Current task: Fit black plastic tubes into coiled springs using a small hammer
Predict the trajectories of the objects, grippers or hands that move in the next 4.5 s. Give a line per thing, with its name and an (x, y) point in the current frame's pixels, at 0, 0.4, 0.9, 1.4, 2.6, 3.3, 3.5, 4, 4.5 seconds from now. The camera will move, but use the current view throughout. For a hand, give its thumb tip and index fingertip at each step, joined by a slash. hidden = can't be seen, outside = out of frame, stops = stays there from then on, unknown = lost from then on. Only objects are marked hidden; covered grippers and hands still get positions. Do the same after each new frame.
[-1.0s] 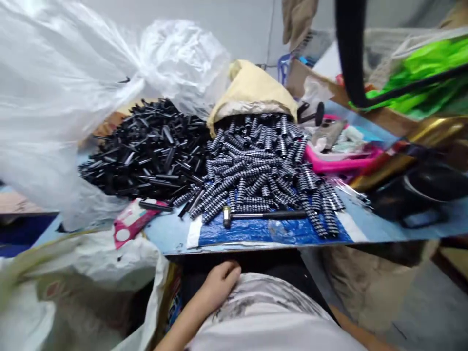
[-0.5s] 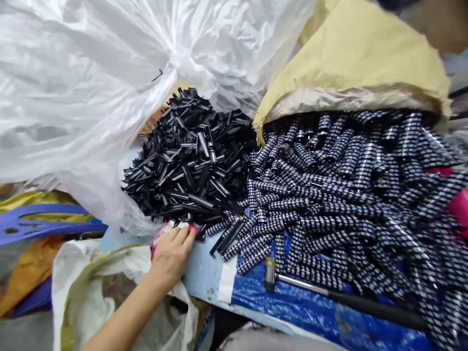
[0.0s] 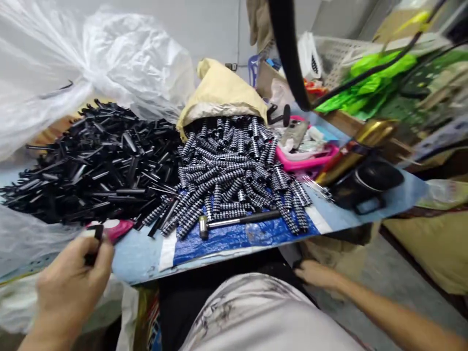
small hammer with black handle: (241, 220) (241, 220) (241, 220) (241, 220) (237, 223) (240, 230) (245, 227) (236, 256) (259, 238)
black plastic tube: (94, 246) (168, 256) (176, 248) (203, 232) (167, 255) (202, 239) (201, 241) (202, 239) outside
black and white coiled spring: (288, 218) (285, 219) (260, 221) (219, 225) (179, 260) (203, 247) (200, 248) (169, 291) outside
left hand: (116, 242)/(105, 258) (182, 246)/(180, 245) (183, 244)/(188, 243) (220, 233)/(217, 230) (179, 247)/(178, 249) (206, 243)/(205, 242) (210, 247)/(203, 248) (211, 247)/(199, 247) (122, 343)/(128, 325)

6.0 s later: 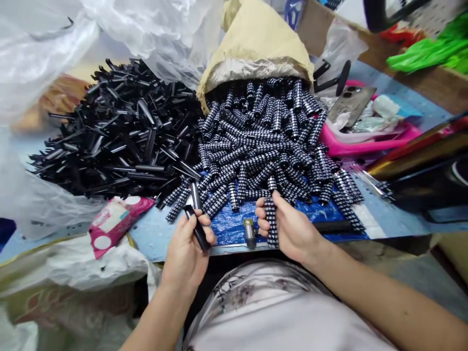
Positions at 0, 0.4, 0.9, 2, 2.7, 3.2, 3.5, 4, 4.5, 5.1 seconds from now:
small hammer with black handle: (298, 229) (298, 229) (298, 229) (297, 235) (289, 252) (299, 231) (291, 228) stops
black plastic tube: (197, 229) (244, 219) (231, 223) (222, 226) (234, 221) (175, 290) hidden hidden hidden hidden
black and white coiled spring: (271, 219) (261, 211) (248, 235) (217, 235) (196, 269) (178, 297) hidden hidden hidden hidden
black plastic tube: (195, 195) (195, 195) (195, 195) (195, 195) (195, 195) (195, 195) (195, 195) (175, 180) (221, 217) (237, 227)
black and white coiled spring: hidden hidden hidden hidden hidden (261, 197) (254, 196) (244, 194) (264, 215) (248, 225)
left hand: (199, 215)/(199, 212) (264, 221)/(255, 220) (231, 217)/(243, 232) (236, 228)/(232, 224) (239, 232)/(226, 232) (178, 294)/(176, 283) (157, 227)/(159, 232) (184, 189)/(184, 185) (228, 208)/(226, 210) (255, 229)/(250, 232)
right hand: (273, 185)/(260, 204) (268, 188)/(249, 197) (246, 262)/(252, 209) (274, 243)/(267, 224) (265, 248)/(253, 242) (278, 235)/(275, 229) (251, 205)/(240, 200) (241, 199)/(230, 192) (265, 182)/(244, 196) (251, 258)/(257, 204)

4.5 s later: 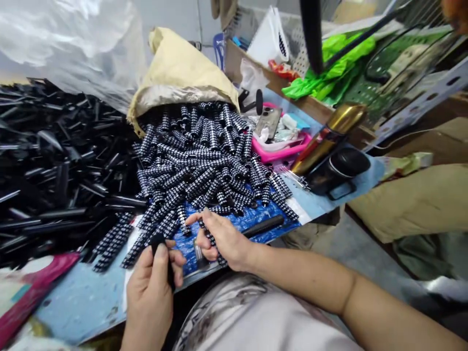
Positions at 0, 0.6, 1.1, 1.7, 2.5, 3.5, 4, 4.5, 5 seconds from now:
small hammer with black handle: (244, 235) (244, 235) (244, 235) (248, 241) (231, 270) (238, 249) (227, 245) stops
black plastic tube: (162, 258) (180, 265) (176, 273) (176, 265) (188, 251) outside hidden hidden hidden
black and white coiled spring: (211, 239) (197, 255) (192, 273) (178, 272) hidden outside hidden hidden hidden
black plastic tube: hidden hidden hidden hidden hidden hidden hidden (91, 264) (162, 275)
black and white coiled spring: (285, 208) (285, 208) (285, 208) (285, 208) (285, 208) (285, 208) (285, 208) (290, 204) (229, 249)
left hand: (171, 245)/(173, 245) (201, 259)/(201, 261) (179, 256)/(194, 265) (189, 260)/(190, 255) (203, 260)/(185, 259) outside unknown
right hand: (203, 208)/(189, 224) (202, 292)/(194, 235) (196, 296)/(186, 251) (232, 251)/(226, 240) (221, 277)/(215, 272) (224, 253)/(223, 247) (279, 225)/(279, 221) (291, 210)/(294, 202) (225, 210)/(212, 226)

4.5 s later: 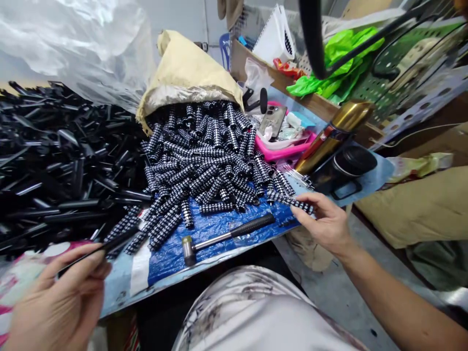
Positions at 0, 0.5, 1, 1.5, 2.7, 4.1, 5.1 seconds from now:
small hammer with black handle: (231, 234) (231, 234) (231, 234) (231, 234) (233, 265) (255, 234) (255, 234)
black plastic tube: (102, 251) (165, 264) (188, 251) (190, 254) (186, 245) hidden hidden
black and white coiled spring: (291, 202) (229, 243) (203, 246) (196, 265) hidden hidden hidden
black plastic tube: hidden hidden hidden hidden hidden (48, 239) (169, 253)
black and white coiled spring: (216, 208) (216, 208) (216, 208) (216, 208) (216, 208) (174, 233) (214, 237)
left hand: (107, 246)/(96, 245) (174, 245)/(176, 247) (209, 248)/(205, 249) (189, 247)/(199, 243) (195, 256)/(182, 255) (66, 239)/(74, 248) (184, 247)/(181, 245)
right hand: (292, 207)/(295, 200) (225, 205)/(213, 220) (201, 300)/(201, 215) (201, 287)/(193, 242) (219, 272)/(205, 267) (180, 241)/(170, 235) (200, 210)/(191, 221)

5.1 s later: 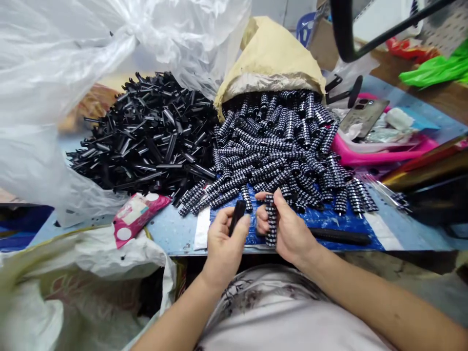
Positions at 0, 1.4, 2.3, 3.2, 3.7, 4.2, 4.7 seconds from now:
small hammer with black handle: (311, 233) (313, 234) (282, 241) (301, 229) stops
black plastic tube: hidden hidden hidden (176, 182) (161, 180) (225, 216) (239, 221)
black and white coiled spring: hidden hidden hidden (224, 205) (240, 203) (267, 222) (250, 226)
left hand: (253, 217)/(246, 216) (231, 224)/(230, 219) (237, 231)/(224, 227) (189, 183)/(186, 188) (166, 185)/(161, 185) (235, 211)/(236, 219) (256, 225)/(250, 228)
right hand: (274, 189)/(257, 198) (294, 232)/(291, 227) (266, 244)/(256, 235) (233, 198)/(233, 201) (241, 202)/(242, 195) (267, 189)/(251, 200) (251, 257)/(255, 203)

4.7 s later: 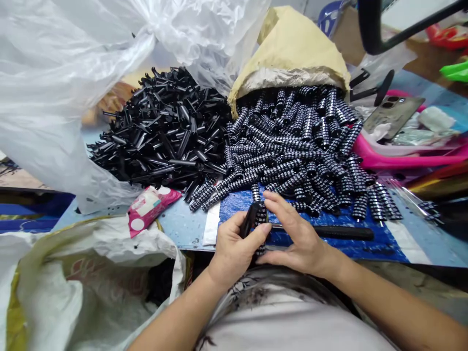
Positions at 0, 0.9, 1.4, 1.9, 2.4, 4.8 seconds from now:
small hammer with black handle: (314, 231) (314, 233) (300, 214) (273, 241) (314, 233) hidden
black plastic tube: (249, 220) (239, 210) (238, 215) (239, 215) hidden hidden
black and white coiled spring: (261, 226) (245, 211) hidden hidden hidden hidden
left hand: (267, 226)/(260, 228) (247, 215)/(243, 214) (245, 223)/(236, 221) (246, 224)/(233, 218) (168, 250)/(160, 250) unknown
right hand: (260, 257)/(269, 203) (274, 247)/(276, 213) (284, 217)/(275, 208) (256, 245)/(248, 238) (286, 236)/(284, 227) unknown

